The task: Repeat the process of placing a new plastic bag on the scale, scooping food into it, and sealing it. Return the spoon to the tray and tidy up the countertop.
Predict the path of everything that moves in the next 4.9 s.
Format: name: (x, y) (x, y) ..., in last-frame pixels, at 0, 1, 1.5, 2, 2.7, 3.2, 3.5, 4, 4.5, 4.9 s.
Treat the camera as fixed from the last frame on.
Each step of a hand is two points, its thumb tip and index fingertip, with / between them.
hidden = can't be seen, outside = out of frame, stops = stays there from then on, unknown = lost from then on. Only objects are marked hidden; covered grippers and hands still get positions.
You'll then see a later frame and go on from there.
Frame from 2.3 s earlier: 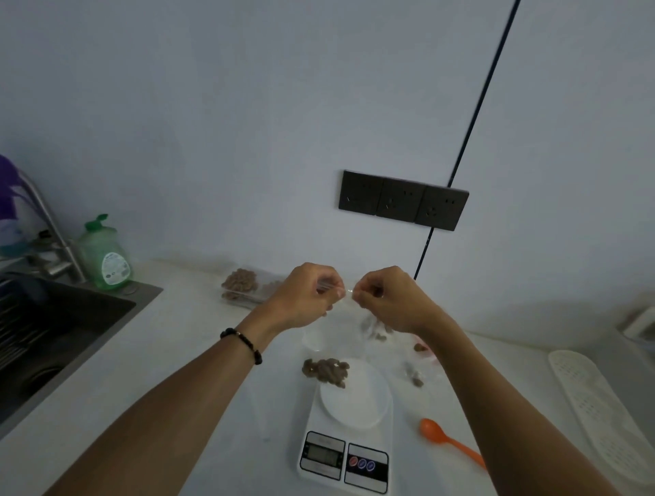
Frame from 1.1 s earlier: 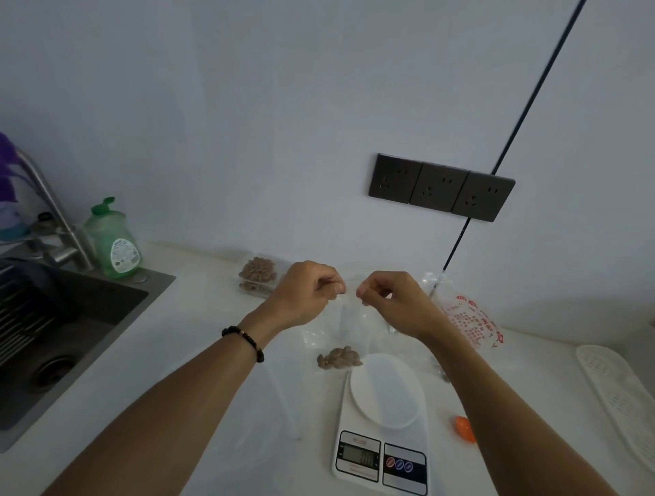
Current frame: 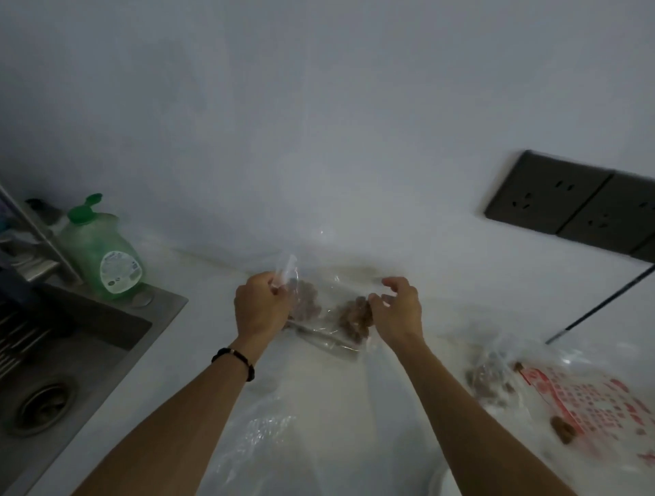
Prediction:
left hand: (276, 289)/(272, 301) (328, 328)/(321, 300) outside/(485, 435) outside outside outside outside outside outside (565, 405)/(571, 344)
right hand: (373, 293)/(381, 279) (369, 328)/(383, 287) (569, 484)/(588, 422) outside outside outside outside outside outside outside

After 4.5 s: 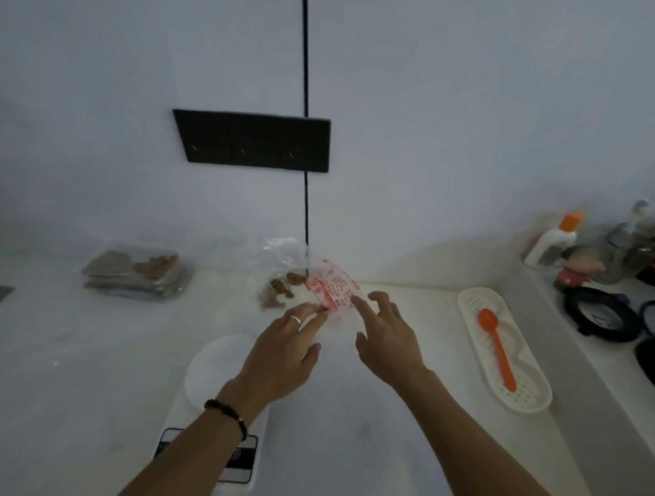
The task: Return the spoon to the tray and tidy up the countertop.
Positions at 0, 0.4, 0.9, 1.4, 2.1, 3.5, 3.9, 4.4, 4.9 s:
red-printed plastic bag of food: (305, 286) (303, 291) (305, 290) (339, 296) (347, 285) (347, 286) (347, 286) (336, 272) (345, 278)
left hand: (317, 344)/(323, 313) (263, 278)/(255, 235) (289, 231)/(287, 246) (325, 229)/(326, 220) (369, 234)/(363, 218) (349, 217)/(359, 223) (339, 213)/(351, 212) (349, 229)/(352, 236) (334, 221)/(342, 217)
right hand: (360, 339)/(352, 300) (335, 291)/(328, 284) (347, 269)/(345, 244) (382, 240)/(381, 258) (340, 210)/(328, 203) (369, 221)/(370, 226) (367, 214)/(361, 222) (349, 239)/(347, 239) (350, 211)/(346, 239)

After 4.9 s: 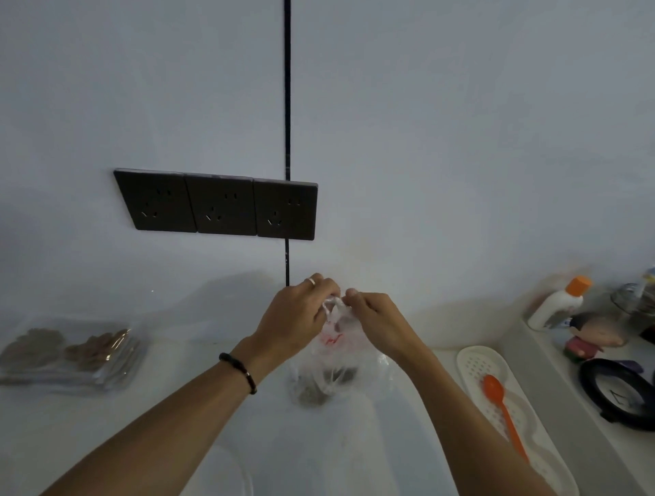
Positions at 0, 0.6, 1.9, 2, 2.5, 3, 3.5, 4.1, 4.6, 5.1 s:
red-printed plastic bag of food: (338, 358) (325, 345) (324, 355) (327, 357) (339, 362) (348, 367) (341, 354) (327, 356) stops
left hand: (325, 299)/(335, 296) (292, 278)/(298, 279) (275, 308)/(262, 300) (289, 321)/(269, 309) (310, 341)/(283, 351) (312, 352)/(294, 361) (323, 382)/(320, 349) (301, 358)/(285, 356) (316, 402)/(309, 359) outside
right hand: (344, 288)/(340, 317) (333, 277)/(327, 295) (356, 309)/(347, 318) (344, 324)/(343, 331) (351, 314)/(345, 317) (368, 321)/(360, 330) (336, 341)/(345, 326) (336, 380)/(353, 341) (342, 379)/(358, 339) outside/(74, 452)

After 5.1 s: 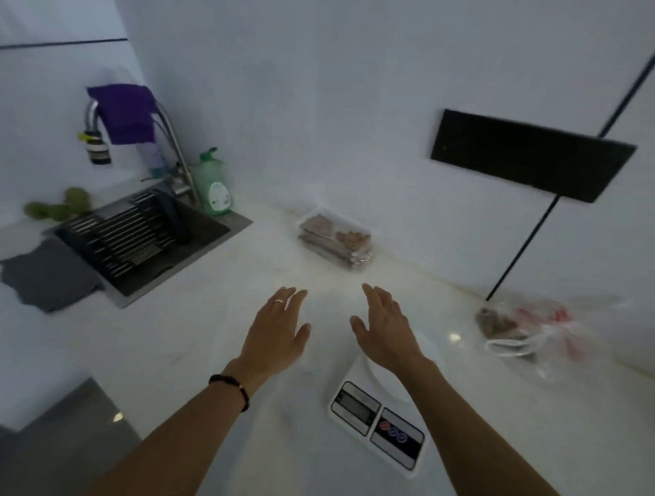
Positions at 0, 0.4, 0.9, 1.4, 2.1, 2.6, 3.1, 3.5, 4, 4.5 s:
empty clear plastic bag: (292, 343) (292, 343) (251, 354) outside outside outside outside hidden hidden hidden
white digital kitchen scale: (389, 401) (389, 401) (389, 401) (389, 401) (389, 401) (389, 401) (389, 401) (389, 401) (389, 401) (398, 378)
left hand: (310, 320)/(304, 286) (246, 330)/(229, 293) (191, 351)/(203, 323) outside outside outside outside (112, 420)/(107, 378) (311, 444)/(323, 396) (349, 420)/(350, 378)
right hand: (354, 315)/(367, 282) (280, 325)/(292, 299) (242, 334)/(237, 328) outside outside outside outside (104, 395)/(124, 341) (358, 443)/(382, 396) (403, 471)/(401, 428)

